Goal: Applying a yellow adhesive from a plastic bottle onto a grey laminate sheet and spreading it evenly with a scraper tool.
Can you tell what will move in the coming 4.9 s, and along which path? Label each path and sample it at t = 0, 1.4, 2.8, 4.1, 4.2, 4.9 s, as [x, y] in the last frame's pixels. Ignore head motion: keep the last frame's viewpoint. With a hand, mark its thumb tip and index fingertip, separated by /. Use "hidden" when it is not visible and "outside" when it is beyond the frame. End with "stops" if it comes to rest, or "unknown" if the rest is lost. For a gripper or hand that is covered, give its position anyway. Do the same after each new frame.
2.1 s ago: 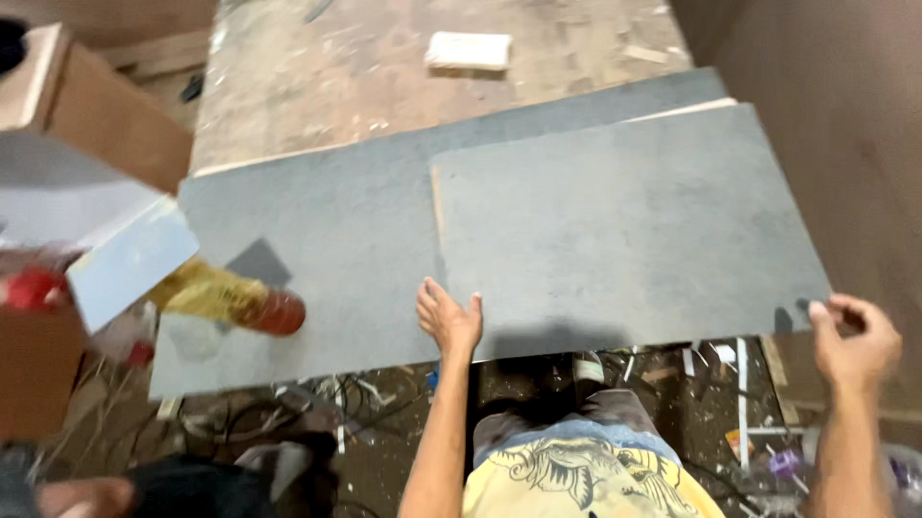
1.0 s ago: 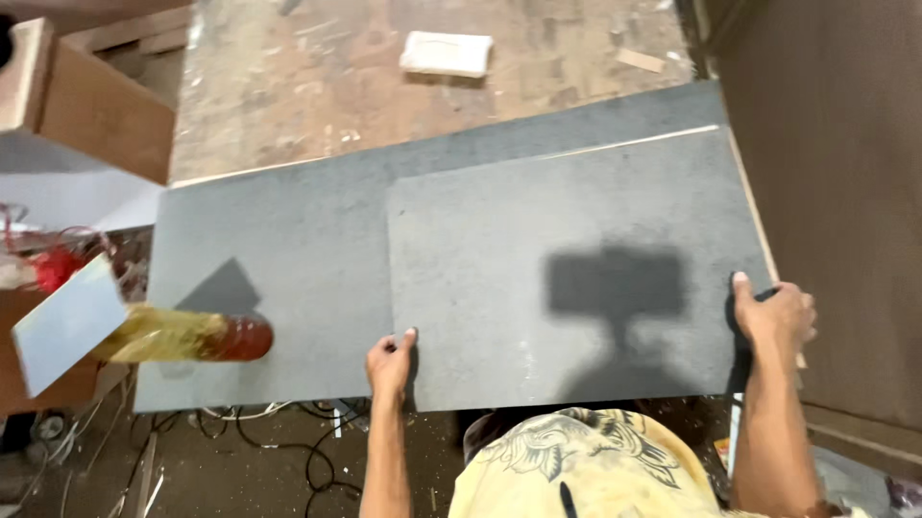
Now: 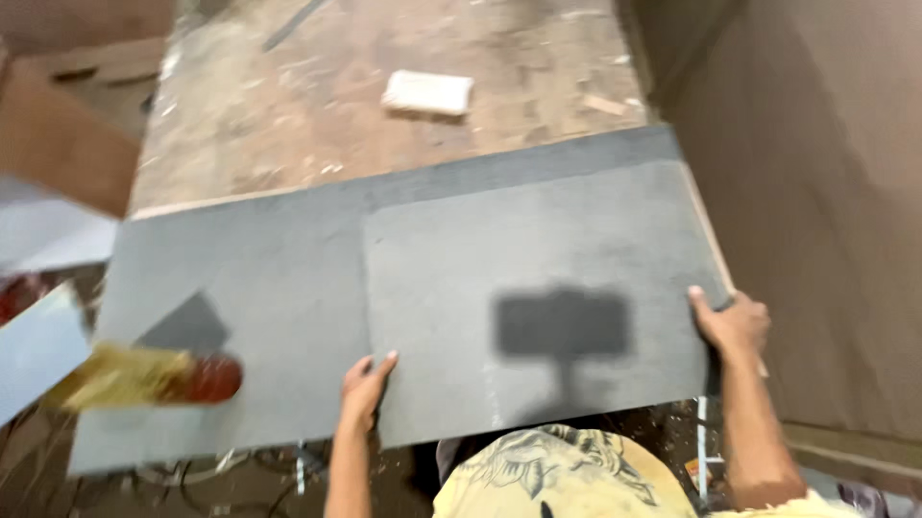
plastic bottle of yellow adhesive: [144, 377] [144, 377] [142, 367] [398, 282] [418, 242] [548, 158]
blue-grey flat scraper: [35, 350] [35, 350] [35, 350] [765, 247] [821, 246] [894, 418]
left hand: [398, 354]/[375, 358] [388, 360]/[357, 365] [196, 347]/[109, 399] [423, 323]/[395, 230] [448, 285]/[442, 177] [560, 178]/[581, 119]
right hand: [697, 295]/[727, 309] [677, 309]/[719, 288] [62, 455]/[47, 413] [746, 292]/[778, 257] [795, 305]/[840, 269] [904, 431]/[921, 427]

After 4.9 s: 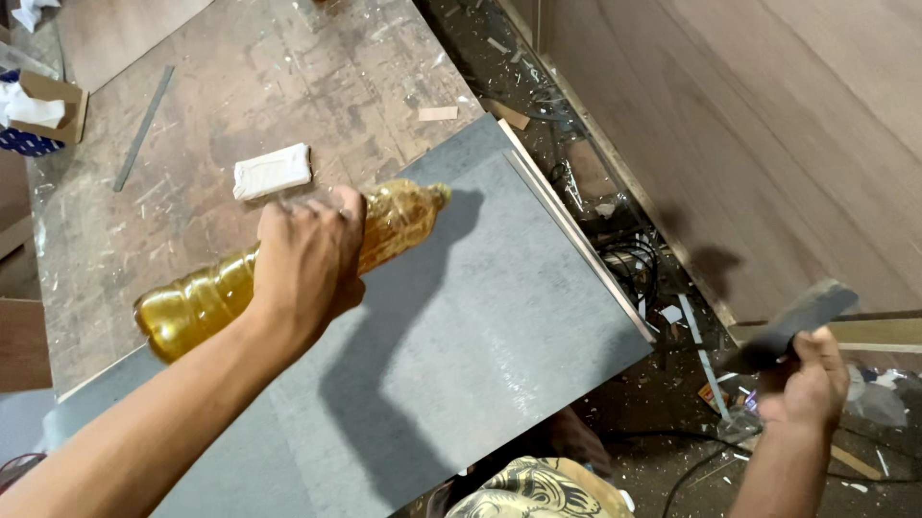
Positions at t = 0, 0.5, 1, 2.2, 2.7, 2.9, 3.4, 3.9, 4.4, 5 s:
plastic bottle of yellow adhesive: [292, 269] [339, 231] [227, 380] hidden [156, 447] [118, 468] [105, 500] stops
blue-grey flat scraper: [792, 325] [793, 343] [651, 347] [424, 312] [423, 283] [422, 273] [421, 250] [476, 262] [568, 285] [570, 281]
smaller grey laminate sheet: [447, 324] [447, 324] [447, 324] [447, 324] [447, 324] [447, 324] [483, 309] [489, 323] [465, 365] [466, 344]
left hand: [341, 261]/[327, 203] [364, 234]/[358, 179] [261, 375]/[230, 328] [182, 383]/[127, 372] [189, 441]/[136, 463] [177, 486]/outside [318, 450]/[325, 445] [317, 424]/[301, 425] stops
right hand: [801, 338]/[821, 324] [799, 356]/[802, 339] [642, 353]/[678, 314] [393, 350]/[440, 288] unknown

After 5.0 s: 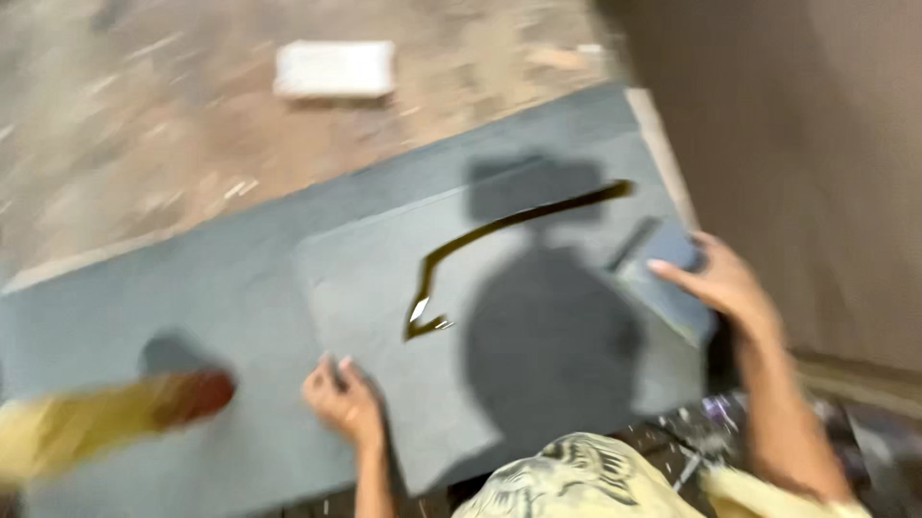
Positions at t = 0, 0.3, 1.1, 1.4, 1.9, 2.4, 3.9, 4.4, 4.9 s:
blue-grey flat scraper: [667, 279] [672, 279] [662, 263] [665, 238] [391, 274] [254, 263] [290, 158] [381, 186] [391, 229]
smaller grey laminate sheet: [511, 309] [539, 303] [506, 295] [506, 314] [500, 316] [497, 310] stops
left hand: [341, 362]/[325, 357] [334, 364]/[315, 356] [323, 354]/[317, 352] [328, 355]/[310, 354] [339, 343]/[333, 350] [332, 344]/[333, 354] [316, 355]/[314, 350] [330, 345]/[317, 344] [323, 349]/[312, 347]
right hand: [652, 269]/[689, 237] [647, 264]/[671, 250] [642, 255]/[656, 235] [638, 246]/[670, 221] [412, 266]/[383, 246] [278, 267]/[249, 236] [298, 171]/[302, 126] [386, 197]/[404, 157] [405, 240]/[396, 196]

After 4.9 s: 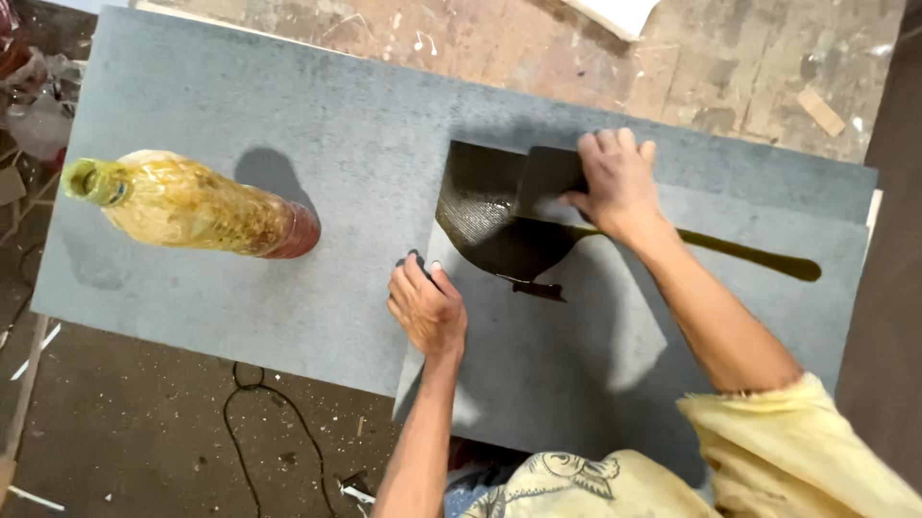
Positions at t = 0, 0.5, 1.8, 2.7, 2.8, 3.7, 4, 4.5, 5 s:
blue-grey flat scraper: [555, 186] [598, 90] [686, 186] [749, 177] [787, 157] [863, 160] [917, 173] [798, 198] outside
left hand: [432, 266]/[418, 256] [429, 269]/[416, 258] [592, 471]/[599, 423] [587, 469]/[593, 422] [583, 467]/[589, 423] [571, 465]/[574, 418] [577, 463]/[589, 417] [587, 466]/[603, 418] [582, 458]/[602, 417]
right hand: [560, 204]/[585, 156] [596, 105]/[650, 72] [685, 204]/[717, 152] [747, 198]/[797, 155] [788, 178]/[840, 139] [849, 176]/[914, 155] [887, 191]/outside [782, 220]/[849, 210] outside

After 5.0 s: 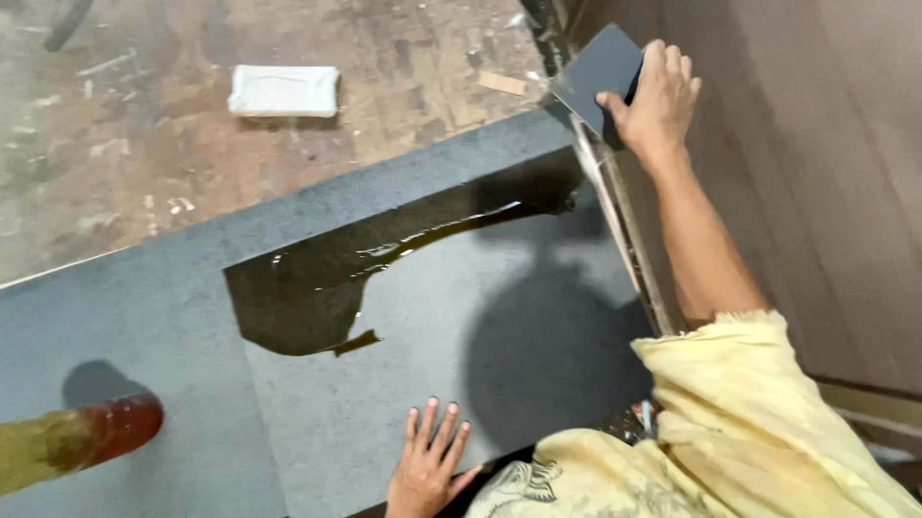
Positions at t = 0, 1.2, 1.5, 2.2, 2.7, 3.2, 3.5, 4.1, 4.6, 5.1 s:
blue-grey flat scraper: [601, 82] [562, 188] [622, 198] [572, 225] [583, 250] [636, 300] [612, 296] [626, 333] [709, 463] [501, 220]
left hand: [485, 464]/[468, 420] [568, 436]/[556, 388] [567, 433]/[556, 386] [565, 436]/[555, 395] [551, 434]/[560, 415] [560, 440]/[562, 419] [556, 436]/[556, 419] [541, 432]/[549, 418] [542, 434]/[543, 419] [481, 456]/[480, 445]
right hand: [596, 92]/[640, 64] [591, 188]/[555, 189] [651, 191]/[605, 198] [592, 230]/[564, 229] [618, 261]/[574, 256] [678, 313]/[644, 302] [655, 306]/[639, 303] [667, 339]/[648, 340] [742, 471]/[693, 433] [542, 222]/[505, 217]

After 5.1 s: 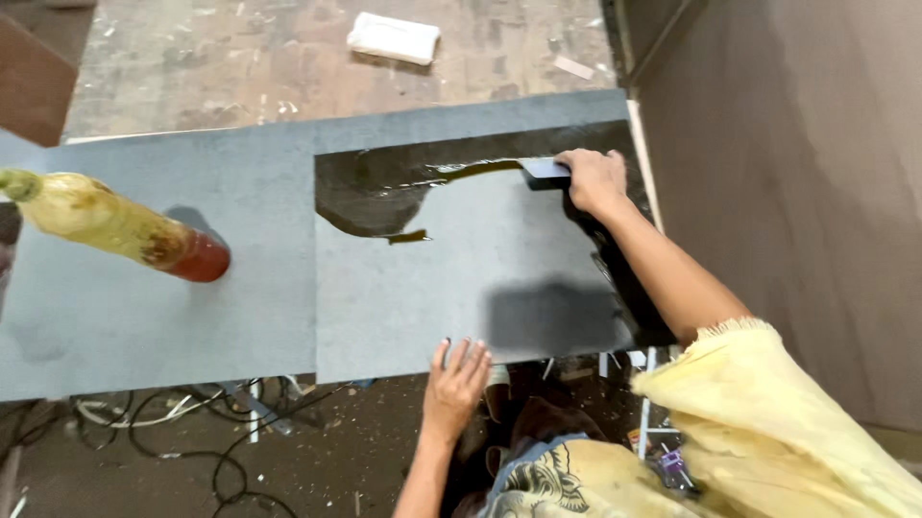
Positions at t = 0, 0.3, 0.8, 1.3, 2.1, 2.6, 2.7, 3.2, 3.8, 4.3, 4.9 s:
blue-grey flat scraper: [550, 170] [562, 192] [626, 367] [508, 207] [580, 388] [450, 203] [449, 180] [503, 341] [405, 210] [430, 313] [388, 260]
smaller grey laminate sheet: [483, 248] [483, 248] [471, 252] [477, 245] [456, 251] [463, 241] [465, 232] [450, 240] [444, 245] [428, 245] [430, 248]
left hand: [486, 366]/[489, 354] [488, 364]/[488, 356] [486, 362]/[488, 356] [437, 374]/[434, 361] [432, 373]/[430, 363] [381, 376]/[374, 362] [379, 374]/[376, 362] [381, 379]/[377, 368] [350, 389]/[349, 375] [342, 390]/[346, 380] [342, 386]/[341, 371]
right hand: [585, 177]/[554, 169] [593, 203]/[565, 189] [657, 373]/[630, 360] [545, 232]/[512, 199] [615, 417]/[579, 379] [490, 224]/[457, 198] [475, 197]/[449, 175] [536, 359]/[507, 331] [435, 231]/[407, 208] [451, 332]/[423, 307] [424, 286]/[395, 254]

